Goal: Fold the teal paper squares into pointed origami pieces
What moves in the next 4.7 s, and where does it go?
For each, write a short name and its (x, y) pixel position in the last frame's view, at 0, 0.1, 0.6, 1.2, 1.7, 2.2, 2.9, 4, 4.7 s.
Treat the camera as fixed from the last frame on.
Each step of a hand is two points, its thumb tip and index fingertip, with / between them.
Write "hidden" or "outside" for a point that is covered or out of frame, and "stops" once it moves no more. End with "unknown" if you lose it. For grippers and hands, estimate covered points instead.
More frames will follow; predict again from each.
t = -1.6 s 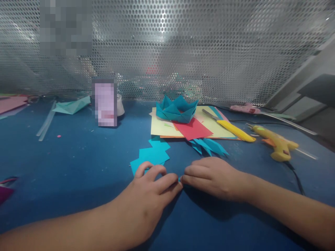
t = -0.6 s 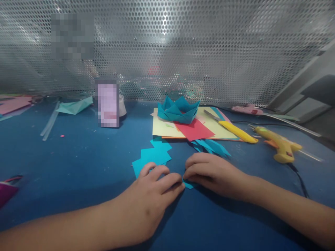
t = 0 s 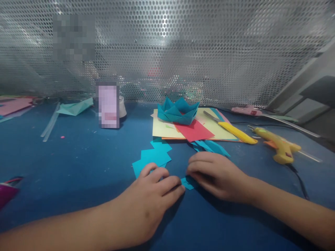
left hand: (165, 202)/(186, 192) (164, 202)/(185, 191) (165, 206)/(185, 190) (165, 205)/(183, 186) (163, 203)/(184, 186) (163, 201)/(181, 186) (164, 198)/(182, 187) stops
right hand: (195, 174)/(188, 179) (192, 172)/(185, 175) (189, 177)/(187, 182) (189, 178)/(188, 184) (187, 176)/(187, 184) (187, 177)/(188, 185) (190, 184)/(187, 187) (193, 187)/(188, 188) (193, 192)/(201, 192)

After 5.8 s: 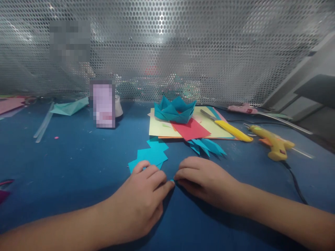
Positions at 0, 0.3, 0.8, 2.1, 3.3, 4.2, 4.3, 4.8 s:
small folded teal paper piece: (173, 181) (173, 181) (172, 181) (175, 182) (173, 184) (180, 172) (181, 171) (181, 175)
left hand: (162, 195)/(174, 188) (162, 194)/(173, 189) (160, 194)/(171, 190) (162, 190)/(170, 191) (170, 184)/(169, 185) (191, 173)/(180, 172) (190, 173)/(179, 172) (184, 175)/(176, 175)
right hand: (181, 179)/(178, 185) (179, 177)/(179, 185) (180, 178)/(176, 184) (185, 186)/(178, 188) (177, 183)/(177, 186) (180, 174)/(184, 174) (179, 174)/(184, 173) (183, 179)/(188, 179)

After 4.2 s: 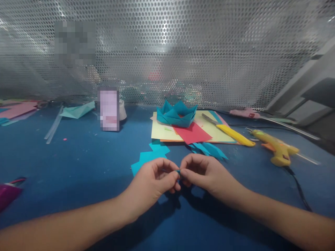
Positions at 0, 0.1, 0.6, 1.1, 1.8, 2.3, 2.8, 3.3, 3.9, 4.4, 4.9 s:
small folded teal paper piece: (178, 172) (180, 171) (179, 175) (181, 174) (181, 175) (179, 174) (178, 173) (178, 183) (180, 180) (179, 182) (179, 184)
left hand: (187, 172)/(178, 172) (187, 172)/(178, 172) (182, 175)/(175, 175) (189, 177)/(178, 176) (187, 177)/(177, 177) (185, 174)/(175, 175) (182, 174)/(174, 177) (170, 179)/(180, 188) (177, 191)/(179, 197) (170, 184)/(180, 192) (169, 184)/(180, 193)
right hand: (178, 173)/(183, 174) (178, 173)/(183, 173) (181, 178)/(186, 179) (184, 177)/(187, 178) (184, 179)/(187, 181) (177, 174)/(183, 177) (178, 176)/(182, 177) (181, 180)/(184, 172) (184, 181)/(183, 180) (185, 182)/(181, 185) (181, 180)/(182, 184)

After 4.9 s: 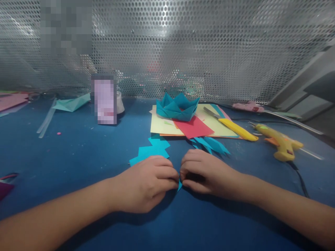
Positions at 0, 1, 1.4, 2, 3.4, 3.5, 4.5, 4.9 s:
small folded teal paper piece: (180, 183) (179, 184) (179, 184) (178, 180) (181, 185) (181, 183) (188, 171) (189, 172)
left hand: (170, 184)/(182, 194) (163, 188)/(181, 196) (160, 191)/(179, 198) (163, 194)/(183, 201) (184, 195)/(178, 197) (184, 192)/(177, 188) (197, 185)/(177, 184) (201, 190)/(175, 184)
right hand: (183, 178)/(183, 182) (181, 180)/(183, 182) (180, 180)/(184, 183) (183, 180)/(187, 182) (185, 183)/(186, 183) (187, 183)/(188, 183) (187, 179)/(193, 185) (185, 180)/(194, 186)

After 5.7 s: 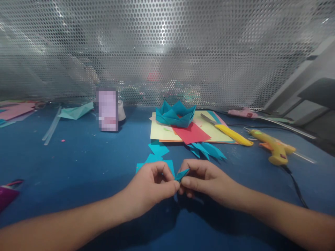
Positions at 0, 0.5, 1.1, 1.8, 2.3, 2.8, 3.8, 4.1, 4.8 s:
small folded teal paper piece: (182, 175) (183, 185) (184, 192) (184, 174) (185, 188) (178, 171) (182, 154) (180, 152) (179, 146)
pile of teal paper squares: (152, 158) (152, 158) (152, 158) (152, 158) (152, 158) (152, 158) (152, 158) (152, 158) (156, 146)
left hand: (184, 188)/(170, 184) (192, 196)/(172, 192) (192, 201)/(178, 194) (188, 180)/(177, 186) (193, 193)/(180, 195) (174, 174)/(173, 180) (169, 165)/(167, 154) (161, 167)/(169, 161) (160, 165)/(166, 161)
right hand: (180, 181)/(185, 184) (182, 177)/(189, 193) (179, 184)/(191, 199) (182, 176)/(189, 184) (185, 185)/(191, 197) (184, 169)/(182, 170) (192, 158)/(185, 160) (184, 162)/(182, 160) (179, 175)/(171, 169)

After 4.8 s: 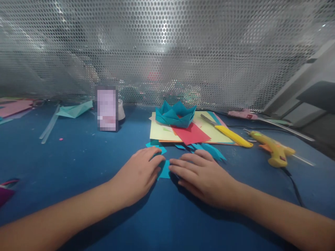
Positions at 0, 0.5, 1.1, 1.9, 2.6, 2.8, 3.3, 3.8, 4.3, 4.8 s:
teal paper square: (164, 169) (161, 165) (151, 155) (164, 186) (167, 191) (167, 192) (171, 188) (170, 190) (173, 187) (173, 186)
pile of teal paper squares: (157, 147) (158, 150) (155, 151) (138, 156) stops
left hand: (160, 167)/(166, 162) (160, 168)/(162, 157) (153, 160)/(154, 146) (170, 175)/(169, 153) (174, 183)/(168, 172) (175, 184)/(174, 183) (179, 186)/(174, 177) (182, 186)/(173, 171) (176, 186)/(170, 177) (172, 185)/(173, 183)
right hand: (180, 177)/(171, 170) (181, 198)/(167, 192) (181, 196)/(168, 191) (184, 182)/(172, 173) (184, 186)/(180, 191) (181, 188)/(177, 189) (179, 181)/(180, 173) (176, 181)/(183, 186) (178, 174)/(186, 180) (178, 174)/(184, 179)

